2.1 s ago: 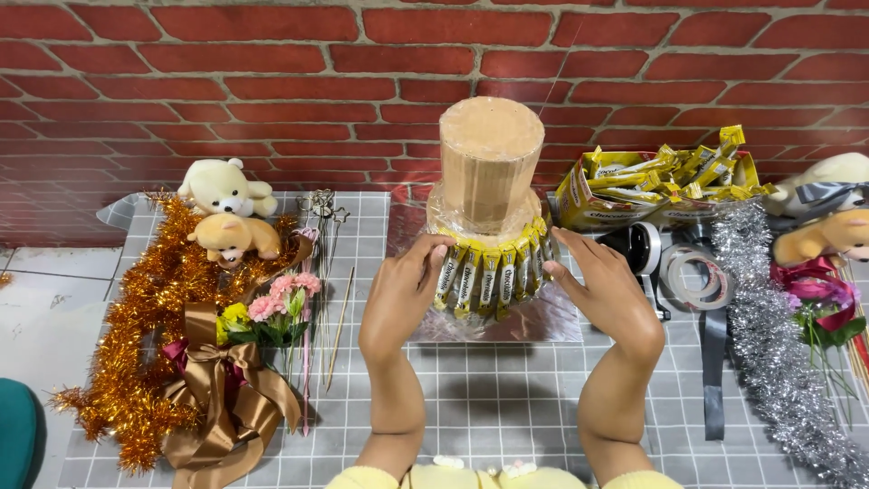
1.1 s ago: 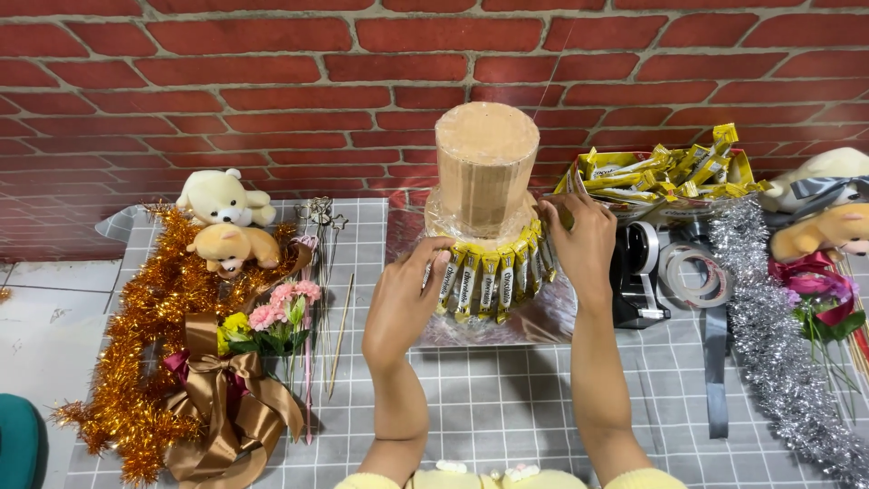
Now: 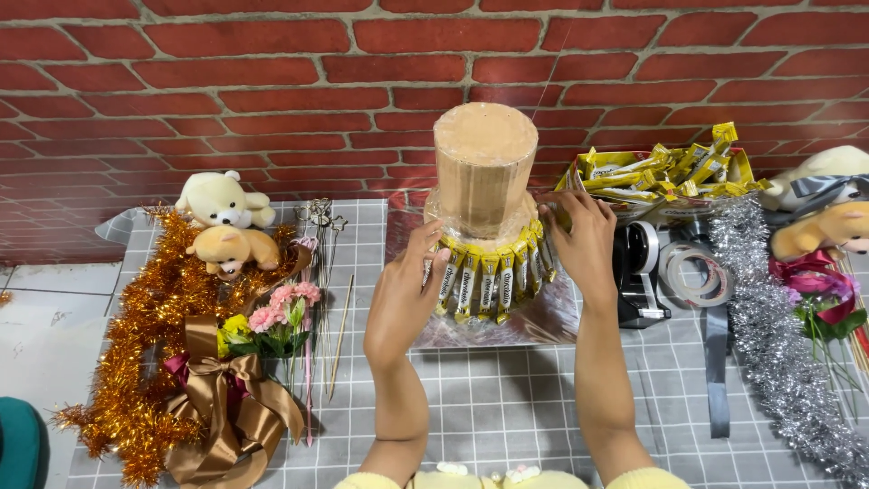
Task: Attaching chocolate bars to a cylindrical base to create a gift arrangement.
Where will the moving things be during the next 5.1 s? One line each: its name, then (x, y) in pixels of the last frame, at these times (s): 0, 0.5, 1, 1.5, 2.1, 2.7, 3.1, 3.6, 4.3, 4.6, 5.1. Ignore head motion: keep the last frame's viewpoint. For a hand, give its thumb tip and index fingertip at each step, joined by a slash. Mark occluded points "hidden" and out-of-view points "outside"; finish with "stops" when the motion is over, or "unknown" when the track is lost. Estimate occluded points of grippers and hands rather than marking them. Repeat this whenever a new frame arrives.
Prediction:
left hand: (445, 254)/(443, 223) (446, 252)/(443, 222) (445, 254)/(442, 223) (435, 251)/(437, 219) (444, 252)/(446, 229) (455, 257)/(456, 235) (458, 265)/(459, 246) (463, 269)/(451, 249) (492, 281)/(472, 250) (495, 283)/(477, 253) (504, 280)/(494, 246)
right hand: (544, 205)/(541, 202) (545, 203)/(543, 203) (568, 204)/(559, 218) (591, 194)/(580, 212) (567, 220)/(552, 233) (512, 263)/(517, 225) (505, 279)/(507, 237) (492, 292)/(490, 251) (493, 300)/(478, 255) (490, 301)/(480, 256) (506, 292)/(495, 238)

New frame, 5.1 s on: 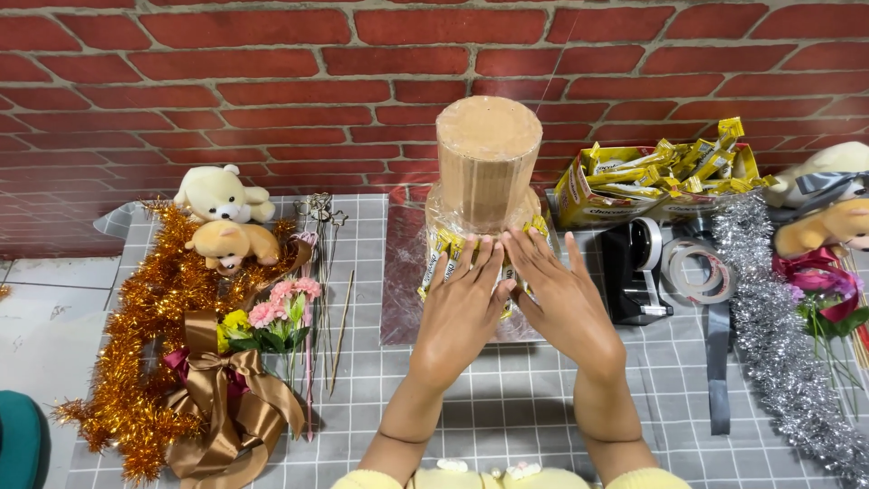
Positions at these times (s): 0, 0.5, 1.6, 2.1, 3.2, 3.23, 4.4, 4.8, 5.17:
left hand: (512, 280)/(502, 246) (487, 265)/(471, 236) (490, 264)/(485, 235) (489, 264)/(485, 236) (493, 270)/(482, 239) (493, 269)/(478, 236) (485, 263)/(452, 217) (462, 260)/(435, 217) (472, 260)/(442, 217)
right hand: (513, 292)/(502, 238) (524, 253)/(533, 209) (595, 216)/(575, 231) (620, 210)/(610, 210) (524, 266)/(511, 244) (525, 264)/(513, 240) (512, 263)/(507, 237) (514, 267)/(507, 241) (520, 269)/(509, 241)

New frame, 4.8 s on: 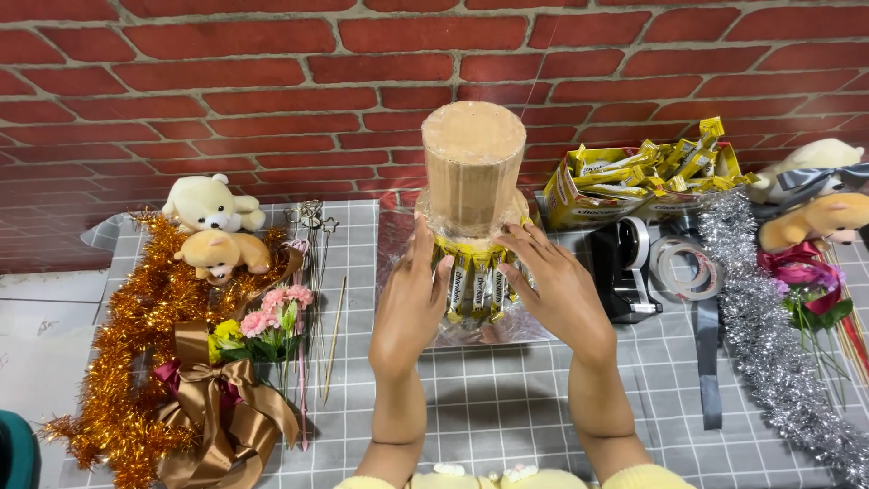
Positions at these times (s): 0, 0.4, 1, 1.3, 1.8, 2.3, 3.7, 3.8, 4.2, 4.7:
yellow and white chocolate bar: hidden hidden hidden hidden (714, 161) (597, 236) (459, 249) (457, 252) (463, 250) (432, 277)
left hand: (449, 261)/(421, 220) (458, 261)/(428, 220) (467, 264)/(438, 225) (472, 267)/(441, 221) (472, 265)/(441, 220) (504, 276)/(499, 228) (449, 272)/(437, 258) (448, 275)/(438, 261) (459, 272)/(445, 241) (439, 254)/(428, 241)
right hand: (501, 267)/(493, 242) (506, 268)/(495, 241) (637, 211)/(626, 194) (710, 163)/(712, 155) (708, 160)/(720, 156) (633, 214)/(651, 193) (494, 230)/(498, 217) (498, 230)/(497, 224) (507, 229)/(503, 226) (456, 249)/(451, 245)

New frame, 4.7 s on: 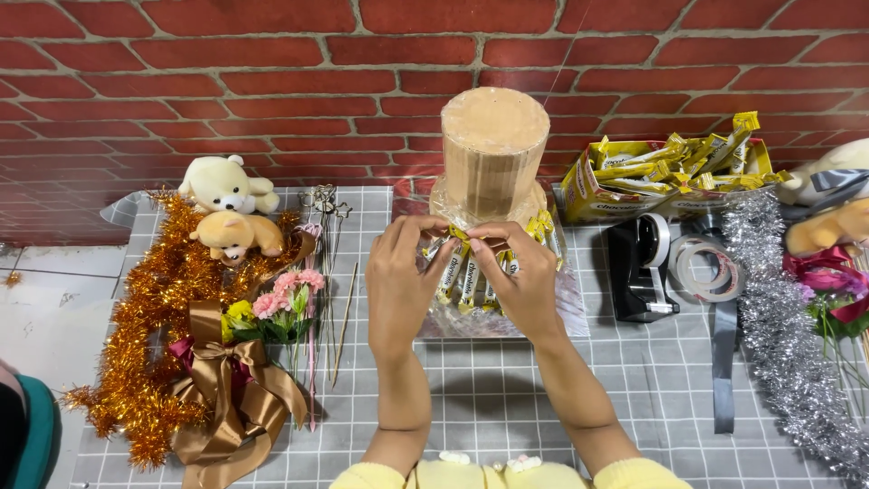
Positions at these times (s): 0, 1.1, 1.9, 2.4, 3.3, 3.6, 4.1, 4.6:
yellow and white chocolate bar: (449, 265) (434, 255) (435, 256) (435, 256) (435, 258) (435, 259) (435, 261) (438, 254)
left hand: (458, 242)/(447, 228) (444, 226)/(426, 213) (439, 232)/(430, 218) (439, 235)/(437, 220) (429, 234)/(441, 219) (432, 234)/(441, 217) (432, 239)/(439, 224) (433, 245)/(442, 223)
right hand: (475, 238)/(470, 234) (492, 231)/(480, 220) (484, 236)/(471, 227) (484, 236)/(471, 227) (458, 238)/(451, 230) (450, 245)/(443, 229) (452, 249)/(444, 228) (554, 239)/(537, 228)

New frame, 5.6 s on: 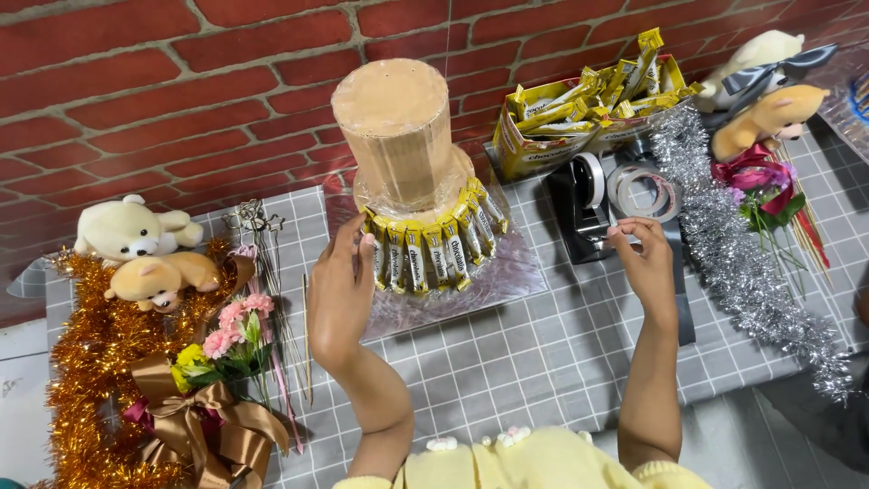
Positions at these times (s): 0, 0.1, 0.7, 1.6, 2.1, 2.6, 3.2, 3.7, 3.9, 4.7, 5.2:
yellow and white chocolate bar: (373, 251) (375, 251) (376, 249) (364, 253) (324, 271) (321, 264) (323, 257) (321, 258) (323, 258) (335, 255) (330, 260)
strip of clear tape: hidden hidden (610, 241) (640, 250) (473, 229) (336, 196) hidden hidden hidden hidden hidden
left hand: (368, 238)/(367, 217) (368, 238)/(365, 217) (368, 239)/(365, 218) (368, 240)/(363, 220) (359, 231)/(365, 212) (358, 216)/(355, 201) (360, 215)/(343, 198) (362, 212)/(339, 195) (361, 211)/(343, 197) (354, 221)/(346, 205) (355, 217)/(343, 194)
right hand: (611, 228)/(611, 233) (616, 227)/(615, 232) (615, 252)/(616, 264) (631, 245)/(632, 248) (487, 238)/(463, 214) (359, 206)/(362, 205) (372, 188)/(340, 175) (359, 186)/(339, 180) (355, 184)/(335, 177) (357, 186)/(342, 175) (355, 193)/(349, 176)

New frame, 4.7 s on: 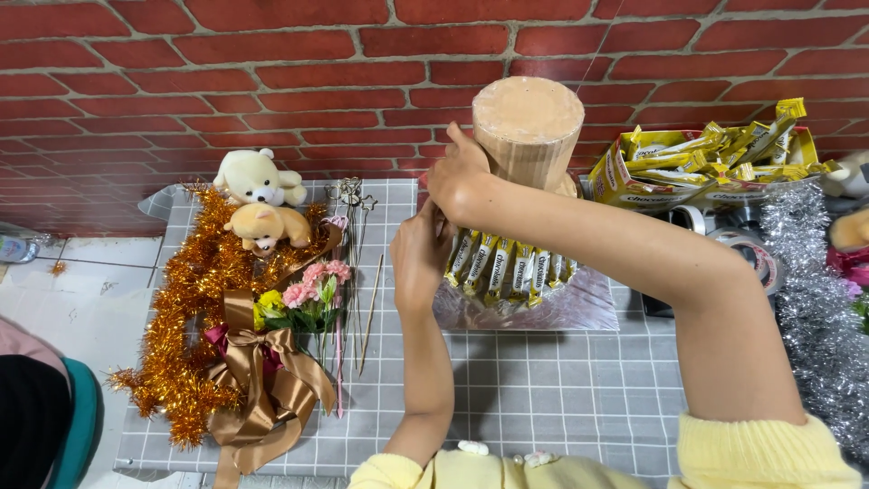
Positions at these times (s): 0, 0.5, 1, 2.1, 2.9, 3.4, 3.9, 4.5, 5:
two-tier cardboard cylinder base with chocolate bars on foil board: (519, 216) (519, 216) (519, 216) (519, 216) (489, 224) (535, 258) (539, 238) (527, 214) (530, 217)
yellow and white chocolate bar: (456, 251) (456, 255) (449, 264) (439, 279) (439, 279) hidden hidden hidden hidden
left hand: (447, 226)/(443, 210) (452, 222)/(445, 199) (455, 232)/(451, 199) (445, 222)/(425, 201) (405, 242)/(392, 252) (432, 214)/(425, 215) (463, 314)/(454, 260) (470, 337)/(459, 276) (469, 337)/(460, 284)
right hand: (459, 195)/(446, 182) (457, 201)/(453, 184) (496, 218)/(475, 199) (582, 198)/(566, 183) (576, 248)/(569, 241) (583, 347)/(581, 319) (556, 347)/(577, 340) (539, 321)/(526, 341) (547, 332)/(564, 325)

